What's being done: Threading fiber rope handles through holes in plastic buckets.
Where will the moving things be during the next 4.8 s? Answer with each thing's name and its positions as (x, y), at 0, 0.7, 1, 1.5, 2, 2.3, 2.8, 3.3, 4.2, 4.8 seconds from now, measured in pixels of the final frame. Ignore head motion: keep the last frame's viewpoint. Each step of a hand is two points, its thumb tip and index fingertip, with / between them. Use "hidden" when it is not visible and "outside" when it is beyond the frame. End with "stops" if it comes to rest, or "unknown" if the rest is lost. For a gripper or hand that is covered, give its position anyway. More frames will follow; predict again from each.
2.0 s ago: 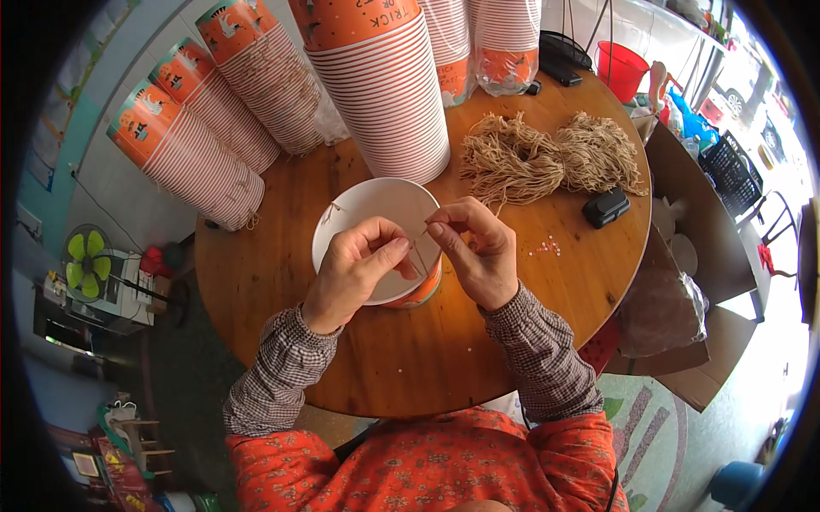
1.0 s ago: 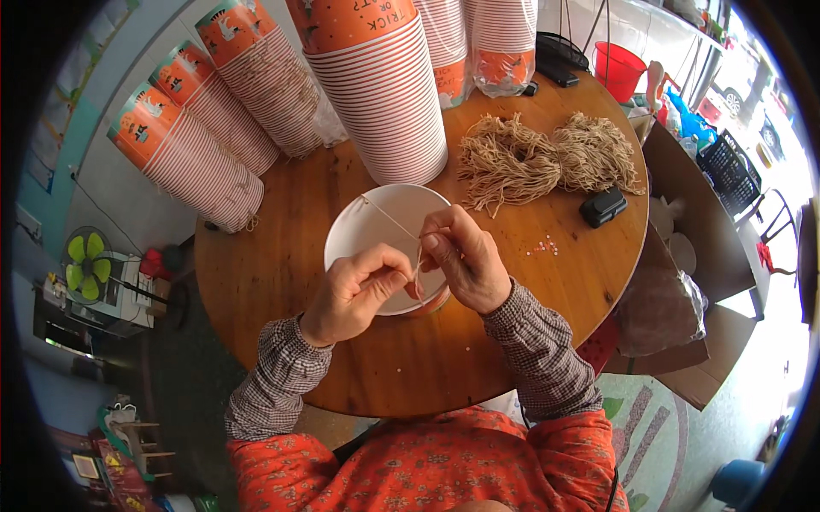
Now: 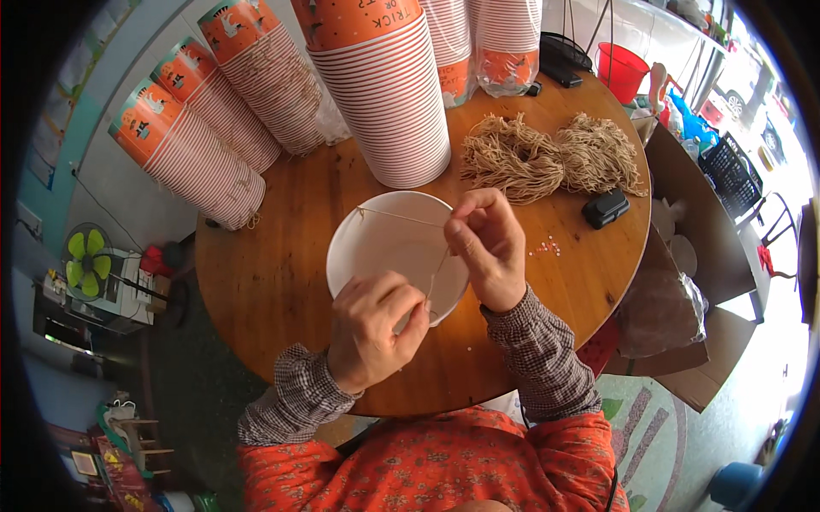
orange Halloween bucket: (397, 257) (392, 257) (414, 262) (405, 274) (399, 279) (396, 267) (386, 261) (391, 256) (351, 245) (300, 176)
tan fiber rope strand: (446, 246) (443, 231) (416, 263) (437, 256) (418, 265) (436, 282) (437, 259) (455, 292) (393, 288) (275, 161)
left hand: (420, 302)/(415, 302) (435, 314)/(430, 293) (406, 316)/(405, 306) (387, 321)/(377, 304) (385, 327)/(378, 324) (384, 334)/(385, 332) (423, 327)/(413, 311) (401, 321)/(400, 315) (329, 294)/(322, 277) (257, 223)/(260, 217)
right hand: (452, 224)/(460, 210) (453, 223)/(460, 210) (440, 263)/(425, 247) (407, 313)/(394, 304) (414, 316)/(404, 304) (455, 285)/(440, 273) (450, 275)/(447, 265) (479, 285)/(483, 275) (430, 297)/(418, 287) (455, 267)/(448, 259)

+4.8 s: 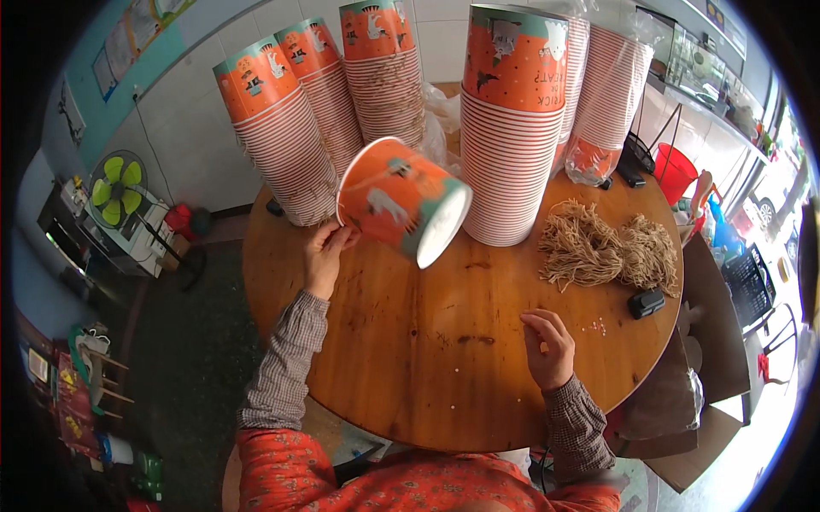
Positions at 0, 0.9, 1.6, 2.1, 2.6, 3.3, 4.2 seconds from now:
orange Halloween bucket: (402, 202) (373, 189) stops
orange Halloween bucket: (515, 58) (515, 58) (506, 62) (506, 35) (513, 64) (516, 268) (438, 248)
left hand: (344, 230)/(347, 225) (333, 250)/(378, 318) (171, 385)/(296, 473) (151, 368)/(263, 456) (150, 369)/(259, 467) (343, 367)/(419, 383) (461, 297)/(468, 276)
right hand: (529, 326)/(526, 318) (534, 315)/(530, 307) (542, 35)/(551, 12) outside (673, 81)/(658, 62) (575, 283)/(570, 277) (579, 251)/(582, 248)

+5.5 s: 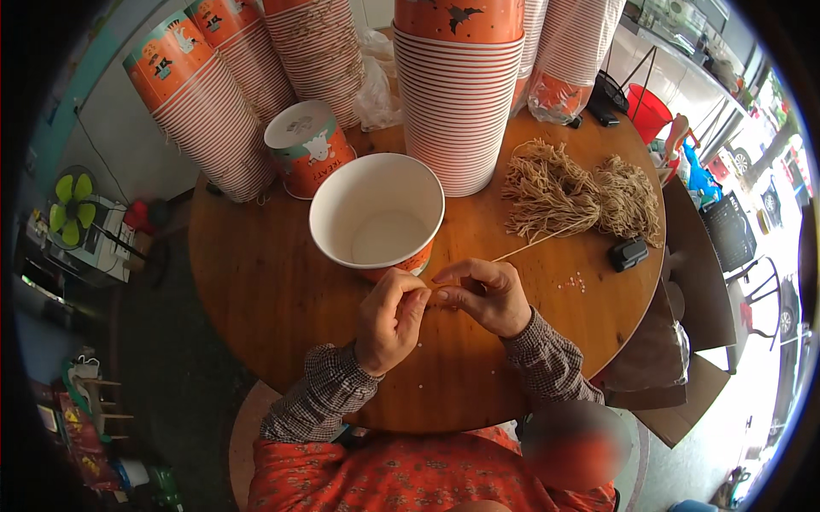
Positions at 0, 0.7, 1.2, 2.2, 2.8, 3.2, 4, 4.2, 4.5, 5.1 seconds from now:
orange Halloween bucket: (378, 216) (381, 213) (398, 233) (418, 244) (406, 247) (388, 244) (419, 250) (423, 249) (442, 247) (435, 239)
tan fiber rope strand: (510, 253) (527, 256) (545, 252) (542, 257) (536, 256) (530, 258) (546, 236) (491, 249) (493, 255) (486, 237)
left hand: (425, 291)/(420, 290) (422, 277)/(433, 269) (390, 288)/(391, 283) (385, 309)/(384, 297) (405, 297)/(407, 286) (442, 246)/(443, 238) (476, 241)/(480, 240) (481, 251)/(486, 247) (488, 260)/(493, 262) (473, 233)/(482, 236)
right hand: (441, 294)/(438, 280) (448, 279)/(441, 278) (495, 228)/(488, 227) (470, 244)/(466, 244) (461, 249)/(459, 251) (453, 250)/(451, 249) (492, 261)/(495, 245) (498, 258)/(505, 242) (500, 240)/(508, 228) (493, 253)/(495, 238)

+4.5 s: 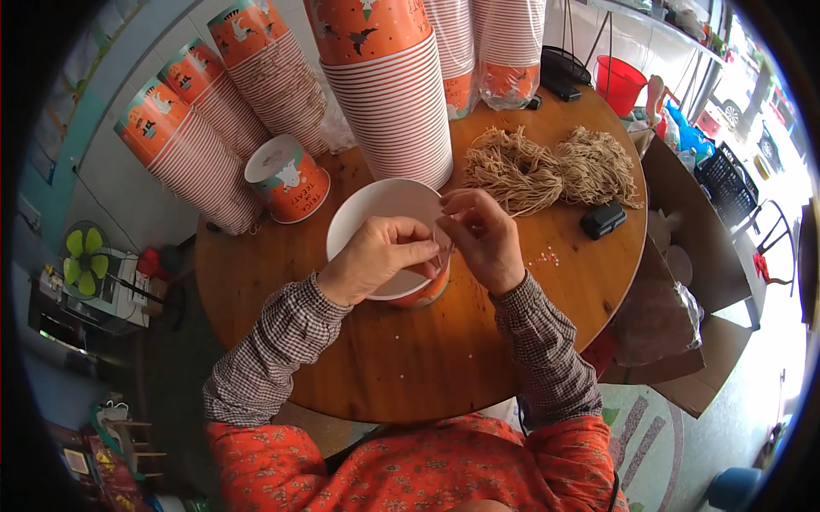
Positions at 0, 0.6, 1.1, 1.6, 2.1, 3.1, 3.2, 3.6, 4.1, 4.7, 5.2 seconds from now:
tan fiber rope strand: (437, 241) (426, 225) (447, 235) (453, 248) (452, 251) (447, 270) (448, 270) (449, 261) (432, 247) (435, 255) (443, 264)
left hand: (430, 245)/(439, 248) (412, 223)/(423, 225) (433, 256)/(437, 250) (449, 256)/(451, 248) (444, 266)/(448, 261) (433, 235)/(437, 228) (432, 235)/(437, 227) (426, 232)/(428, 228) (420, 230)/(423, 225) (422, 245)/(427, 241) (425, 240)/(436, 237)
right hand: (441, 226)/(447, 213) (436, 238)/(435, 224) (452, 222)/(456, 219) (454, 223)/(455, 216) (449, 225)/(449, 218) (446, 244)/(447, 232) (447, 242)/(448, 231) (447, 227)/(448, 224) (439, 246)/(443, 241) stops

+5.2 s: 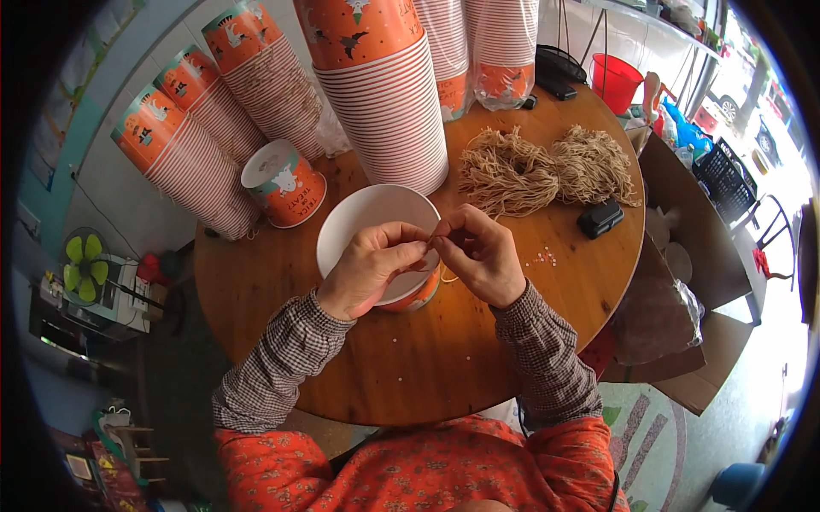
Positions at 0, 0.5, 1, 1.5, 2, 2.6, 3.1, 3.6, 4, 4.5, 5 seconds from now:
orange Halloween bucket: (379, 246) (378, 242) (377, 252) (374, 253) (374, 254) (374, 252) (374, 250) (371, 257) (382, 268) (410, 268) (393, 258)
tan fiber rope strand: (438, 266) (430, 254) (430, 257) (430, 251) (439, 245) (450, 264) (457, 266) (507, 273) (529, 297) (448, 307) (425, 261)
left hand: (419, 242)/(430, 239) (414, 236)/(420, 236) (410, 228)/(426, 232) (417, 239)/(427, 236) (426, 246)/(431, 246) (444, 249)/(442, 241) (443, 257)/(442, 249) (428, 287)/(425, 281) (409, 322)/(407, 321) (408, 337)/(411, 331) (340, 300)/(346, 296)
right hand: (437, 244)/(440, 237) (438, 243)/(441, 237) (434, 239)/(433, 231) (441, 233)/(438, 232) (455, 219)/(455, 224) (454, 226)/(457, 222) (455, 238)/(456, 215) (562, 204)/(575, 185) (567, 246)/(572, 233) (488, 214)/(486, 182) (543, 179)/(536, 172)

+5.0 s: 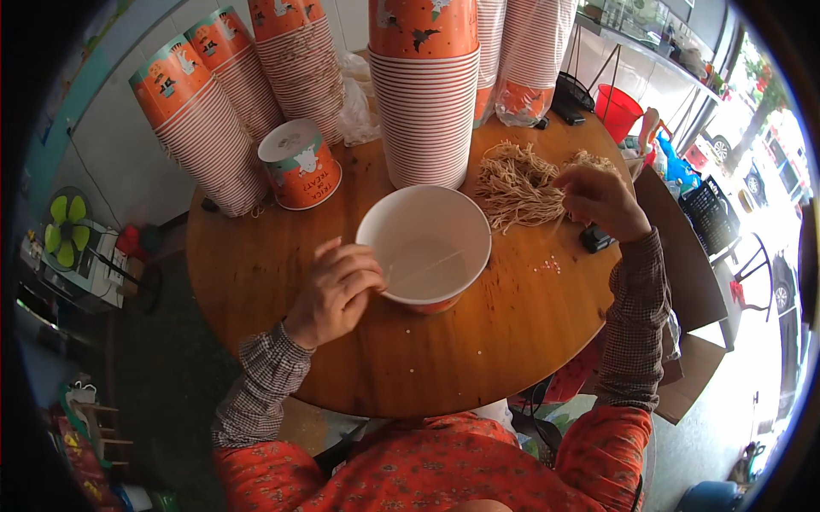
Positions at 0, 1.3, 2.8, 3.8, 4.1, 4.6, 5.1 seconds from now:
orange Halloween bucket: (424, 248) (397, 273) (395, 261) (392, 266) (389, 261) (341, 225) (312, 205)
tan fiber rope strand: (459, 253) (460, 266) (509, 215) (393, 195) (383, 182) (389, 177) (372, 197)
left hand: (365, 285)/(375, 281) (453, 322)/(465, 332) (388, 288)/(382, 277) (333, 265)/(332, 240) (345, 257)/(339, 231) (321, 245)/(316, 230) (325, 241)/(327, 223)
right hand: (568, 193)/(560, 186) (514, 250)/(497, 257) (543, 197)/(537, 197) (412, 172)/(412, 171) (396, 189)/(399, 183) (409, 174)/(399, 178) (392, 190)/(381, 201)

